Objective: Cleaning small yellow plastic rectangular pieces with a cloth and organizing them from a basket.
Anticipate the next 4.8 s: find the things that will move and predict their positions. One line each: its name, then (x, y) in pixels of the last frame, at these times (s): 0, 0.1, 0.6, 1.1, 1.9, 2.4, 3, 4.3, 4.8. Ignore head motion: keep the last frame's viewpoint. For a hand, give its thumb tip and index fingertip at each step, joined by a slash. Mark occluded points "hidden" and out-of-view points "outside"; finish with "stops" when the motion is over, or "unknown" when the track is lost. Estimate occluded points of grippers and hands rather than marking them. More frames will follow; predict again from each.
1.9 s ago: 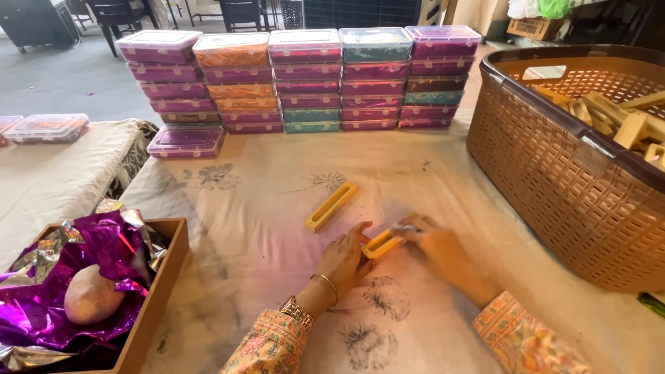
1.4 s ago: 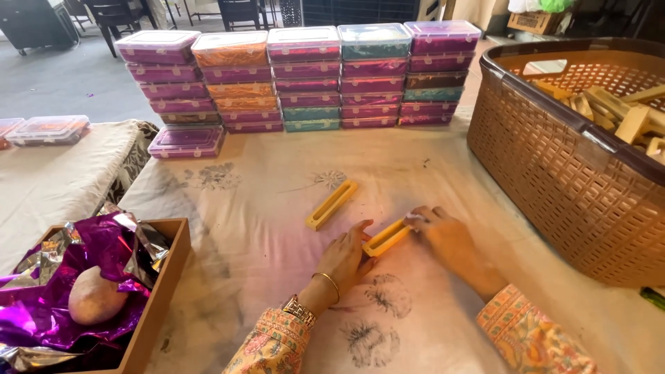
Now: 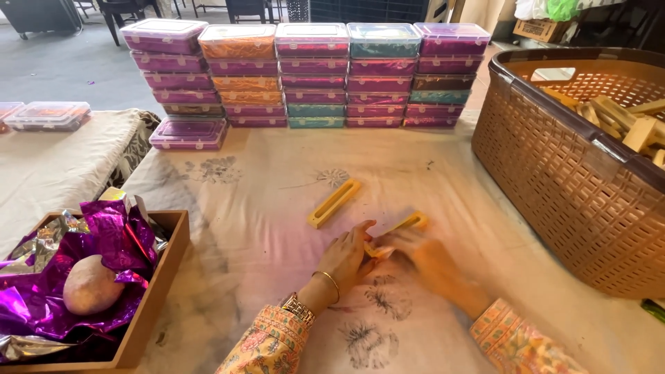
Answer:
yellow slotted plastic piece: (396, 235) (397, 234) (396, 234) (408, 235) (410, 231) (397, 233) (395, 234) (395, 224) (392, 225)
small pinkish-white cloth: (382, 250) (378, 252) (388, 248) (440, 222) (403, 239) (391, 249) (382, 252) (440, 221) (382, 244)
left hand: (375, 261)/(372, 220) (377, 261)/(371, 221) (375, 262)/(372, 222) (373, 261)/(374, 225) (377, 262)/(381, 244) (383, 264)/(377, 227) (378, 266)/(375, 230) (362, 238)/(360, 234) (362, 249)/(363, 235)
right hand: (399, 254)/(382, 240) (393, 258)/(377, 244) (402, 252)/(389, 238) (439, 221)/(435, 218) (411, 245)/(402, 234) (406, 254)/(389, 244) (392, 261)/(382, 248) (439, 233)/(435, 216) (398, 250)/(383, 232)

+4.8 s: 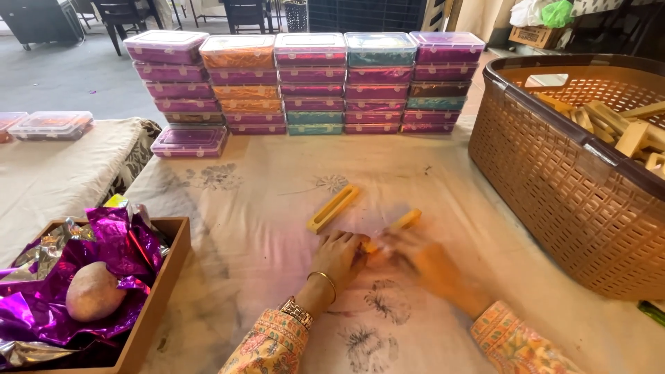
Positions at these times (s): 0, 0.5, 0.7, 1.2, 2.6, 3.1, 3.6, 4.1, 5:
yellow slotted plastic piece: (392, 231) (392, 237) (397, 236) (391, 237) (394, 238) (393, 239) (396, 242) (400, 243) (395, 245)
small pinkish-white cloth: (381, 249) (417, 230) (376, 252) (412, 233) (412, 227) (415, 231) (398, 250) (374, 258) (417, 234)
left hand: (362, 255)/(363, 240) (363, 255)/(365, 239) (363, 255)/(365, 241) (362, 255)/(365, 241) (378, 257)/(372, 237) (375, 270)/(369, 252) stops
right hand: (397, 255)/(382, 238) (417, 239)/(409, 221) (393, 260)/(377, 243) (412, 244)/(406, 228) (417, 239)/(408, 223) (415, 241)/(407, 230) (400, 260)/(388, 247) (386, 269)/(376, 254) (416, 246)/(409, 234)

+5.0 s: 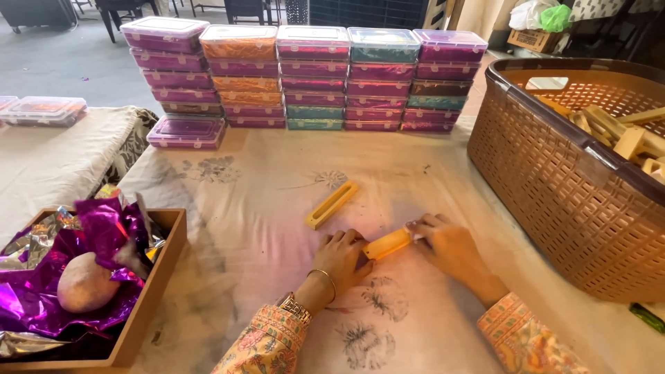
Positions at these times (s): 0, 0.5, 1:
small pinkish-white cloth: (416, 232) (424, 227) (396, 245)
right hand: (414, 243)/(407, 232) (422, 238)/(414, 226) (398, 256)/(386, 244)

